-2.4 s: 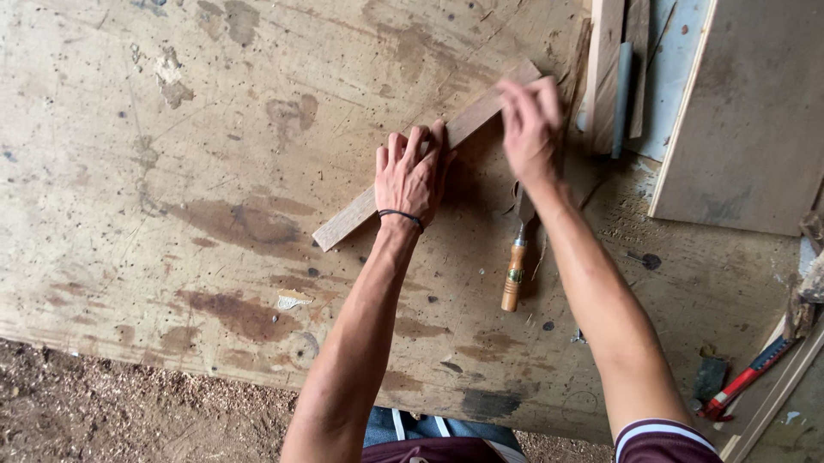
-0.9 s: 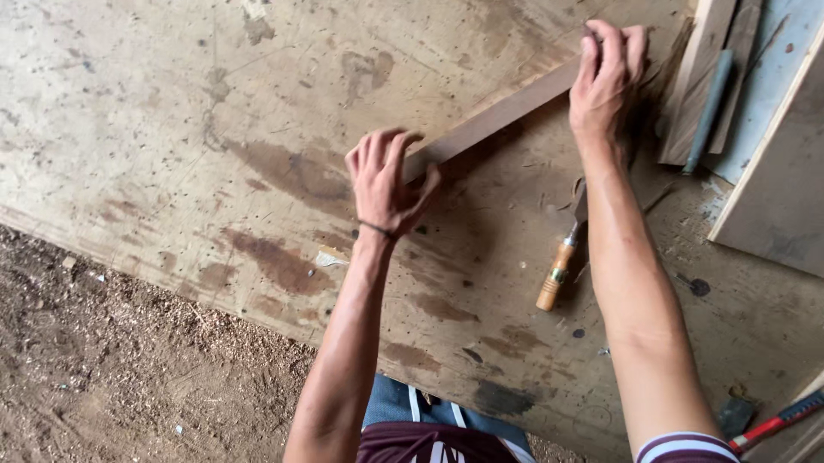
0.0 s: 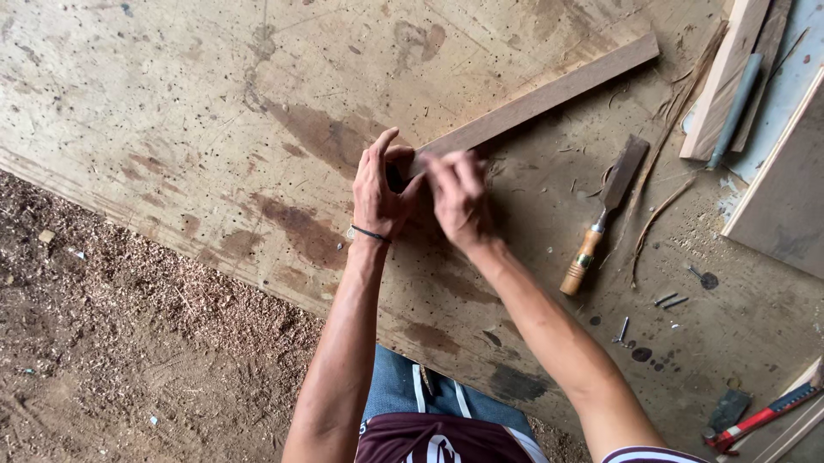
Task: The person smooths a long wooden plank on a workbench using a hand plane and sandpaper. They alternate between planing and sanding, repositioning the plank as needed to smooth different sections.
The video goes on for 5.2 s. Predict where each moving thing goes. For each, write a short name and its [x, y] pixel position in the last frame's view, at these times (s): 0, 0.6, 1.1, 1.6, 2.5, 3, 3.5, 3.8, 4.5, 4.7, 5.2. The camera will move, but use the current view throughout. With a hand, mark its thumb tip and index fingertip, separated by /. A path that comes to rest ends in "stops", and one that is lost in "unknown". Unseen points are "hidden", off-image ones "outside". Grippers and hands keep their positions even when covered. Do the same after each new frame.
long narrow wooden plank: [528, 105] [525, 110] [512, 115] [546, 103] [483, 137] [579, 85] [568, 93] [550, 104] [537, 107] [565, 91] [531, 110]
small piece of sandpaper: [496, 115] [406, 168] [628, 28] [642, 29] hidden hidden [623, 47] [633, 46] hidden hidden hidden
left hand: [425, 174]/[392, 126] [416, 183]/[397, 129] [422, 177]/[410, 137] [536, 138]/[541, 85] [576, 111]/[594, 78] [576, 96]/[585, 57] [567, 73]/[570, 59] [501, 130]/[493, 100] [498, 141]/[485, 121] [492, 144]/[476, 107] [426, 185]/[407, 148]
right hand: [440, 160]/[433, 150] [417, 176]/[411, 165] [629, 32]/[629, 26] [643, 35]/[647, 25] [623, 48]/[625, 43] [632, 46]/[635, 38] [621, 54]/[627, 44] [633, 50]/[637, 41] [582, 57]/[583, 47] [505, 111]/[497, 105] [466, 139]/[463, 129]

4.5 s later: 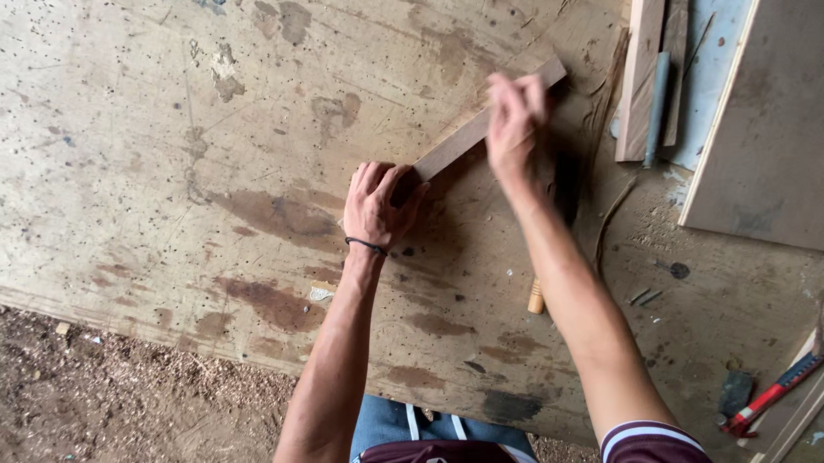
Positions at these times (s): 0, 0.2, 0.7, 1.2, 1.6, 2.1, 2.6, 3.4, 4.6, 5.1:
long narrow wooden plank: [453, 147] [476, 127] [452, 149] [454, 147] [450, 152] [461, 159] [483, 167] [480, 166] [459, 177] [461, 177]
small piece of sandpaper: hidden hidden hidden [353, 212] [348, 228] [415, 223] [439, 234] [426, 219] [404, 231] [432, 206]
left hand: [424, 184]/[408, 168] [422, 186]/[398, 157] [372, 233]/[343, 206] [368, 234]/[307, 192] [362, 238]/[307, 192] [379, 248]/[350, 209] [407, 253]/[401, 238] [407, 252]/[395, 244] [401, 252]/[388, 245] [401, 254]/[388, 247]
right hand: [493, 89]/[490, 80] [434, 151]/[423, 148] [400, 184]/[393, 177] [366, 211]/[359, 199] [361, 235]/[351, 225] [424, 231]/[420, 220] [428, 235]/[441, 218] [426, 230]/[423, 219] [413, 228]/[413, 222] [429, 216]/[429, 208]

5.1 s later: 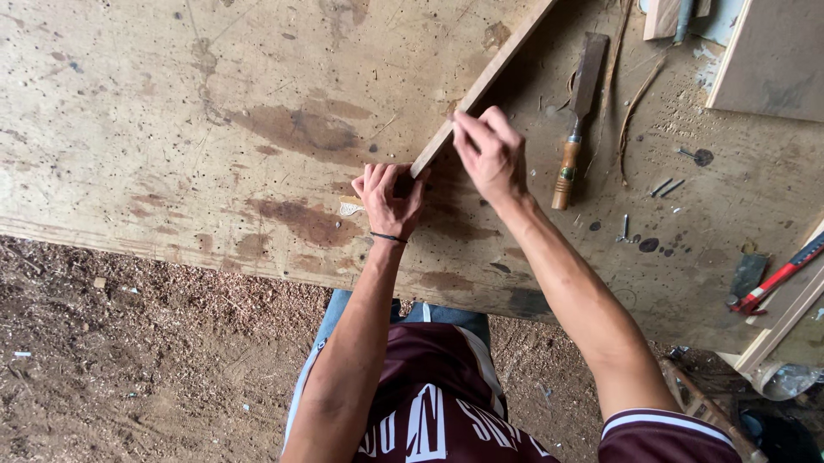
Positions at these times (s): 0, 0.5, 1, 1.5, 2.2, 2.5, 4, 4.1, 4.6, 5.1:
long narrow wooden plank: [485, 80] [485, 77] [488, 77] [487, 85] [508, 44] [506, 54] [502, 48] stops
small piece of sandpaper: [455, 118] [421, 153] [420, 155] [497, 72] [460, 88] [529, 4] outside outside outside outside
left hand: [426, 175]/[412, 169] [422, 177]/[410, 165] [421, 178]/[410, 164] [425, 176]/[411, 165] [448, 127]/[441, 111] [456, 123]/[447, 114] [465, 107]/[455, 97] [466, 106]/[455, 98] [470, 101]/[457, 97] [469, 101]/[459, 89]
right hand: [452, 130]/[452, 120] [427, 160]/[426, 152] [430, 158]/[424, 149] [487, 86]/[489, 81] [463, 95]/[469, 87] [523, 15]/[528, 20] outside outside outside outside

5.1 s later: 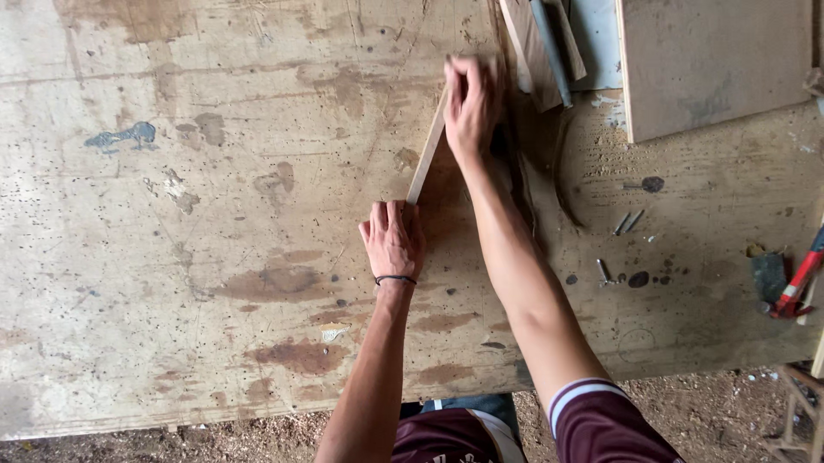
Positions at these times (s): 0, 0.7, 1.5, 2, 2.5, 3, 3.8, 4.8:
long narrow wooden plank: [425, 162] [426, 159] [427, 158] [428, 157] [430, 154] [427, 152] [432, 150] [437, 104]
small piece of sandpaper: [451, 60] [462, 40] [466, 43] [469, 41] [470, 44] [468, 40] [457, 45] [442, 49]
left hand: [414, 210]/[403, 203] [413, 212]/[404, 188] [413, 214]/[406, 191] [414, 213]/[405, 190] [413, 213]/[405, 189] [413, 212]/[405, 189] [416, 212]/[407, 188] [452, 113]/[437, 71]
right hand: [450, 67]/[452, 72] [466, 44]/[472, 47] [473, 46]/[474, 51] [476, 45]/[473, 48] [476, 44]/[471, 47] [474, 40]/[470, 40] [459, 49]/[463, 44] [446, 49]/[450, 41]

